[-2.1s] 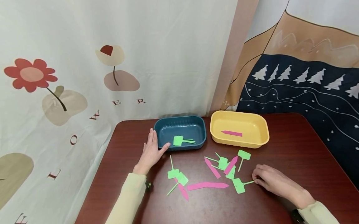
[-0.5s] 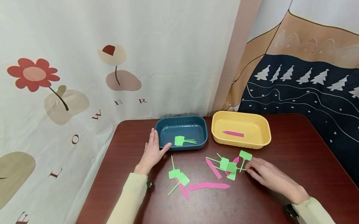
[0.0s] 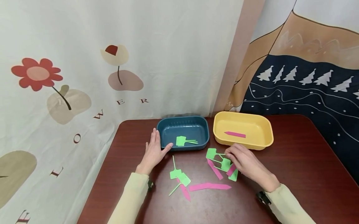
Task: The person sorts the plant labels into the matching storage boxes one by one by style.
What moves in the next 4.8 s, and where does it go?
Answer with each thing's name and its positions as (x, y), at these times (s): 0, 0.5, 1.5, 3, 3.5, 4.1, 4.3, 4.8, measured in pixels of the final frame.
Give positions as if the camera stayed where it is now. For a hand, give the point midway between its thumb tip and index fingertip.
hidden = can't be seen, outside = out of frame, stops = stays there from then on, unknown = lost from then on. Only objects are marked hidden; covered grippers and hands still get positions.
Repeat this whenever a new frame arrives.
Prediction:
green T-shaped plant label: (213, 154) (193, 142) (182, 140) stops
right hand: (221, 158) (201, 145) (190, 140) (202, 149) unknown

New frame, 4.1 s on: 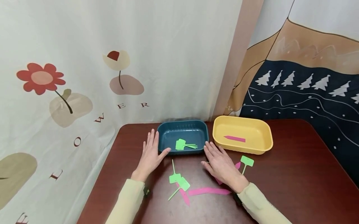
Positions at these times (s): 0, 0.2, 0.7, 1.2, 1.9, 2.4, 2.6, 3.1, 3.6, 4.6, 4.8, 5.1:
green T-shaped plant label: (182, 185) (182, 185) (182, 185) (181, 185) (179, 186) (179, 167) (180, 158) (186, 145) (190, 141) (192, 145) stops
left hand: (158, 141) (166, 149) (179, 186) (168, 192) (163, 186) (164, 170) (166, 160) (171, 147) (173, 140) (178, 143) (180, 140) (178, 147)

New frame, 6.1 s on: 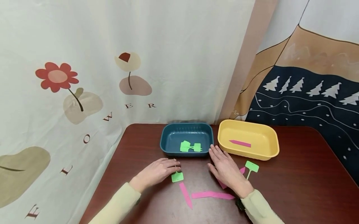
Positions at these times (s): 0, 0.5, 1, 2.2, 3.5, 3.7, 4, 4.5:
green T-shaped plant label: (177, 176) (178, 176) (179, 176) (182, 171) (196, 142) stops
left hand: (171, 171) (171, 170) (170, 170) (171, 171) (185, 145) (187, 144) (183, 144) (182, 142)

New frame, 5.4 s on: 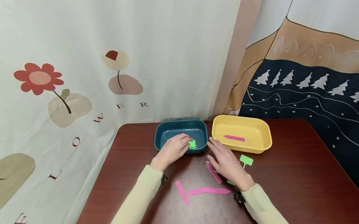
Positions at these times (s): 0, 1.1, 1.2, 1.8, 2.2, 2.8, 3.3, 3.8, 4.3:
pink pointed plant label: (182, 192) (182, 192) (182, 192) (182, 192) (179, 187) (179, 186) (180, 186) (190, 180) (221, 161)
pink pointed plant label: (199, 191) (199, 191) (199, 191) hidden hidden (209, 186) (207, 185) (206, 185) (205, 184)
left hand: (186, 144) (175, 157) (174, 156) (161, 157) (157, 159) (153, 159) (156, 159) (169, 155) (195, 149)
right hand: (203, 151) (211, 170) (207, 172) (178, 187) (175, 191) (179, 183) (180, 183) (187, 181) (218, 164)

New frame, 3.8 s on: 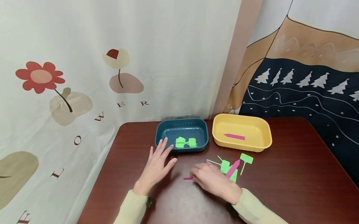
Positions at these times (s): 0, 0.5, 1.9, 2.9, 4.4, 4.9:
pink pointed plant label: (191, 179) (222, 160) (234, 134) (236, 137) stops
left hand: (169, 153) (195, 148) unknown
right hand: (188, 179) (219, 162) (229, 133) (230, 131) (228, 169) (229, 170)

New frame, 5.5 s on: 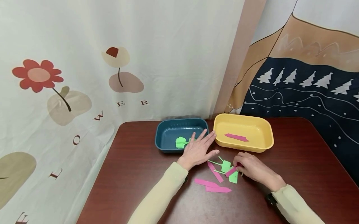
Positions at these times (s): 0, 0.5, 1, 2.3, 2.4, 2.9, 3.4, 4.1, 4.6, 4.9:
pink pointed plant label: (233, 170) (232, 170) (235, 160) (239, 133) (238, 135) stops
right hand: (231, 170) (232, 171) (235, 164) (237, 134) (236, 135) (233, 136) (233, 136) (235, 133) (236, 143) (235, 152)

